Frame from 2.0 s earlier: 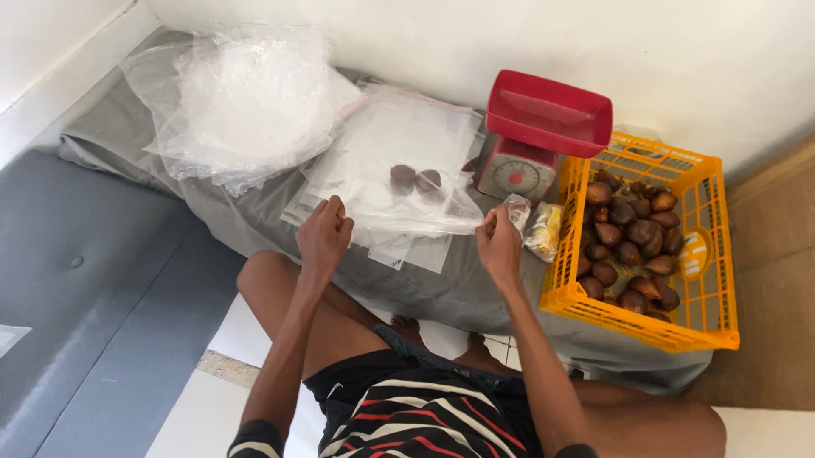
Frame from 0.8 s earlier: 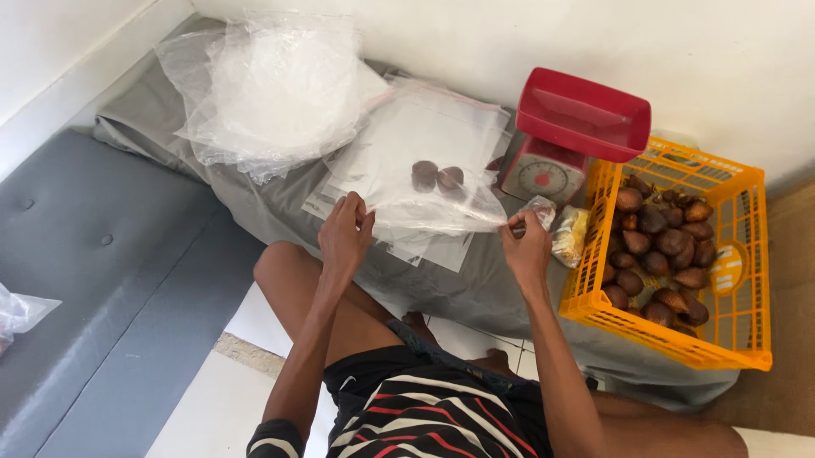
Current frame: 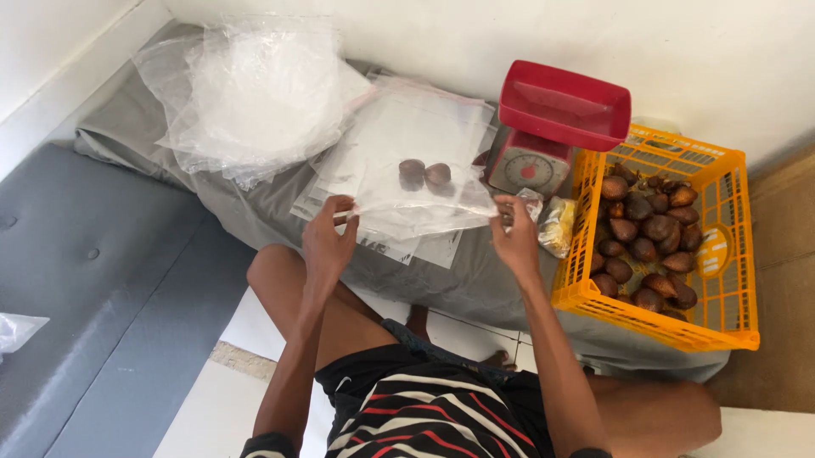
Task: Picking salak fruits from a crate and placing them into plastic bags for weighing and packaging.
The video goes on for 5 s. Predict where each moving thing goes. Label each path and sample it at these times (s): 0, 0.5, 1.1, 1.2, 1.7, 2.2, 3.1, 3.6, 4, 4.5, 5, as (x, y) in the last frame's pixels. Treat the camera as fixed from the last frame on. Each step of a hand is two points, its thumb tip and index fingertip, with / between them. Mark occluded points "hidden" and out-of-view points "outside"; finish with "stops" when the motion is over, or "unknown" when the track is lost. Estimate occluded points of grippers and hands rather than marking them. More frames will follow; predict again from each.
clear plastic bag with two salak fruits: (420, 196) (424, 198) (420, 191) (425, 188) (435, 202) (419, 173) (418, 189) (421, 193) (421, 193) (420, 197) (421, 204)
left hand: (354, 215)/(353, 201) (382, 232)/(383, 221) (349, 198)/(345, 198) (350, 183)/(347, 179) (340, 139)/(358, 117) (347, 162)/(350, 151) (351, 223)/(348, 229) (355, 237)/(360, 220) (355, 230)/(354, 217) (345, 230)/(349, 224) (360, 246)/(358, 240)
right hand: (495, 216)/(496, 200) (480, 208)/(482, 208) (499, 202)/(502, 198) (508, 192)/(511, 179) (529, 149)/(515, 136) (488, 182)/(495, 174) (485, 223)/(492, 223) (491, 232)/(490, 223) (490, 229)/(496, 229) (489, 235)/(496, 233) (467, 257)/(479, 251)

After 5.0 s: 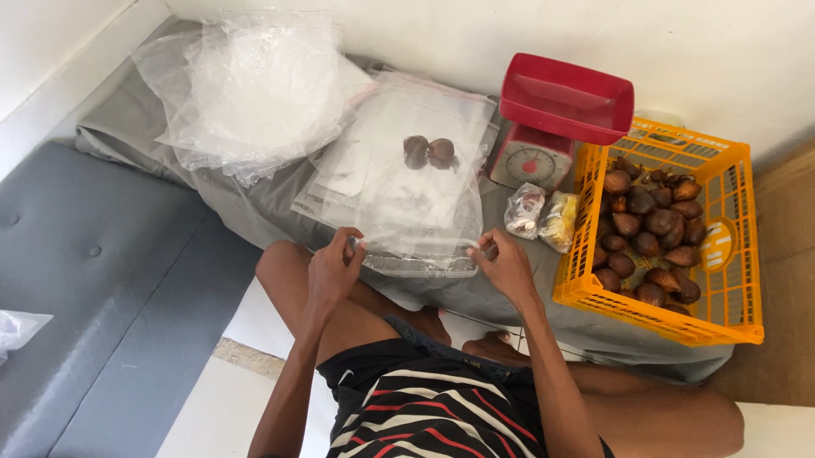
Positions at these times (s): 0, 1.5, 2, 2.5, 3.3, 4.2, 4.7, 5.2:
clear plastic bag with two salak fruits: (422, 201) (424, 204) (434, 205) (437, 187) (425, 175) (417, 206) stops
left hand: (361, 244)/(358, 238) (354, 252)/(354, 238) (381, 268)/(369, 235) (346, 182)/(363, 179) (312, 99)/(328, 90) (395, 184)/(397, 174) (408, 200)/(408, 173) (400, 165)/(400, 166)
right hand: (468, 254)/(480, 248) (491, 272)/(490, 260) (514, 245)/(520, 241) (537, 191)/(535, 183) (553, 124)/(543, 113) (450, 197)/(454, 176) (446, 209)/(447, 185) (431, 162)/(438, 149)

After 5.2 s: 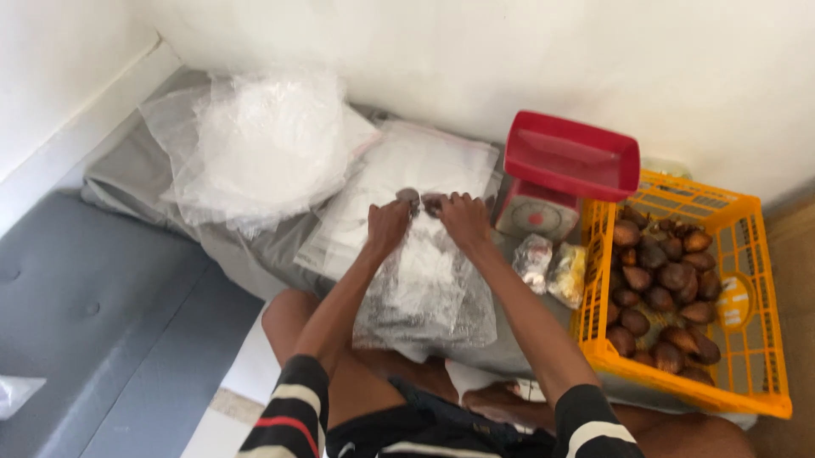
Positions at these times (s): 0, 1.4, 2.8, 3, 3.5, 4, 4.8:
clear plastic bag with two salak fruits: (423, 261) (425, 260) (426, 269) (426, 271) (426, 274) (427, 275) (425, 283)
left hand: (405, 213)/(405, 214) (399, 213)/(408, 192) (402, 227)/(409, 209) (400, 234)/(408, 211) (401, 241)/(410, 213) (399, 244)/(411, 220) (402, 249)/(412, 226)
right hand: (437, 213)/(444, 200) (440, 208)/(439, 191) (443, 222)/(437, 208) (442, 226)/(441, 215) (442, 240)/(440, 219) (441, 241)/(441, 225) (443, 256)/(441, 239)

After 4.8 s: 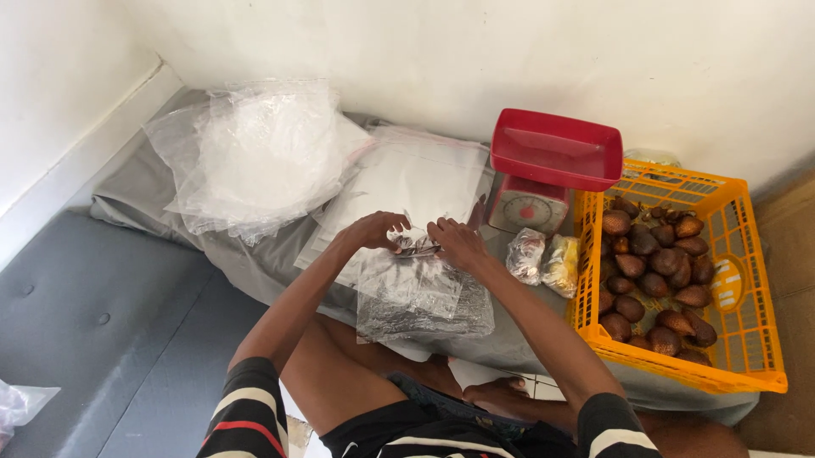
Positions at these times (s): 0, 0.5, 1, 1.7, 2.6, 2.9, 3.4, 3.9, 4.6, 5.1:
clear plastic bag with two salak fruits: (422, 284) (421, 285) (419, 286) (417, 290) (420, 295) (421, 298) (422, 300) (423, 304) (426, 315) (443, 332)
left hand: (398, 252)/(407, 229) (397, 269)/(406, 244) (397, 277)/(404, 250) (392, 264)/(390, 251) (394, 291)/(404, 264) (394, 297)/(403, 267) (394, 302)/(405, 271) (396, 308)/(402, 280) (396, 328)/(402, 297) (427, 352)/(432, 311)
right hand: (438, 257)/(435, 240) (433, 259)/(433, 241) (436, 270)/(431, 248) (432, 278)/(431, 255) (437, 281)/(433, 262) (437, 292)/(436, 271) (437, 305)/(439, 276) (441, 309)/(439, 284) (451, 321)/(444, 290) (480, 338)/(466, 303)

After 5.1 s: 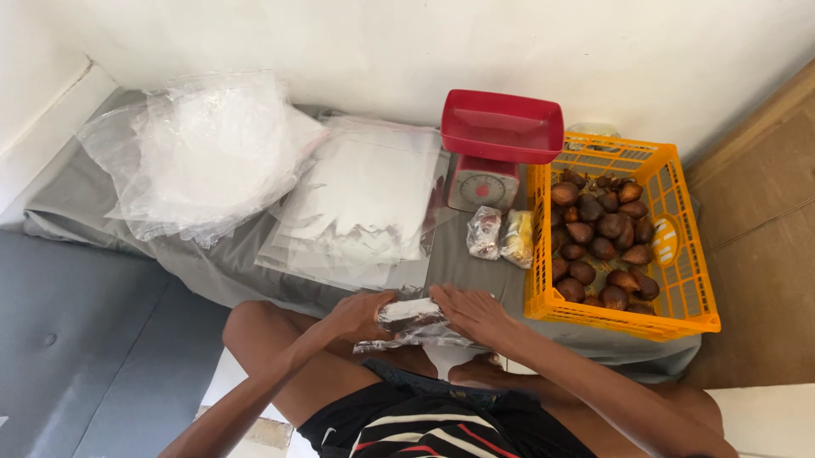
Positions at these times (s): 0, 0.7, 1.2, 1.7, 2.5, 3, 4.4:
clear plastic bag with two salak fruits: (413, 317) (427, 309) (424, 303) (427, 307) (425, 305) (435, 311) (440, 293)
left hand: (399, 337)/(401, 298) (406, 330)/(409, 288) (401, 318)/(414, 285) (406, 329)/(415, 298) (405, 318)/(418, 281) (398, 326)/(410, 291) (400, 306)/(396, 302)
right hand: (448, 318)/(431, 285) (461, 319)/(453, 284) (473, 309)/(455, 283) (465, 320)/(460, 290) (462, 318)/(446, 282) (473, 319)/(464, 303) (472, 318)/(463, 274)

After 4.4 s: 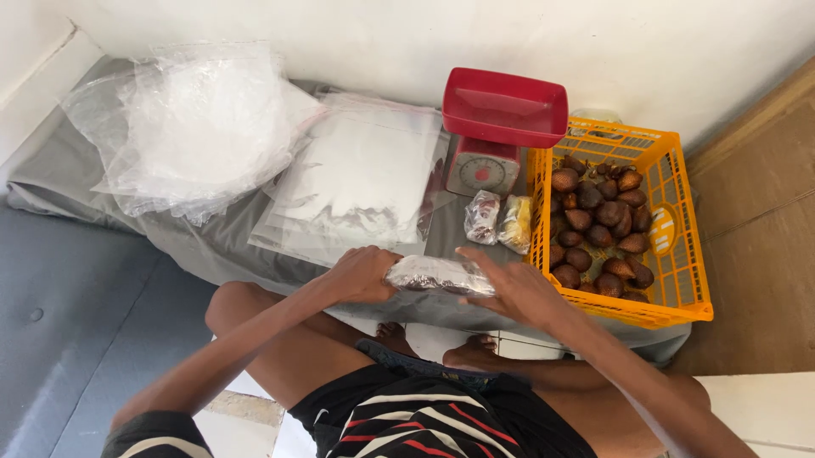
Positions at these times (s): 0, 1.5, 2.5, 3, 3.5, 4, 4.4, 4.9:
clear plastic bag with two salak fruits: (438, 276) (436, 275) (422, 283) (434, 298) (442, 286) (452, 275) (470, 280) (469, 278)
left hand: (396, 288)/(393, 284) (402, 279)/(397, 240) (402, 269)/(396, 248) (400, 278)/(422, 272) (407, 284)/(418, 278) (434, 289)/(425, 261) (456, 303)/(445, 273) (458, 312)/(441, 252)
right hand: (470, 302)/(462, 258) (454, 298)/(468, 281) (437, 316)/(450, 296) (465, 349)/(465, 331) (480, 292)/(473, 275) (499, 277)/(500, 248) (475, 293)/(510, 259) (465, 285)/(497, 253)

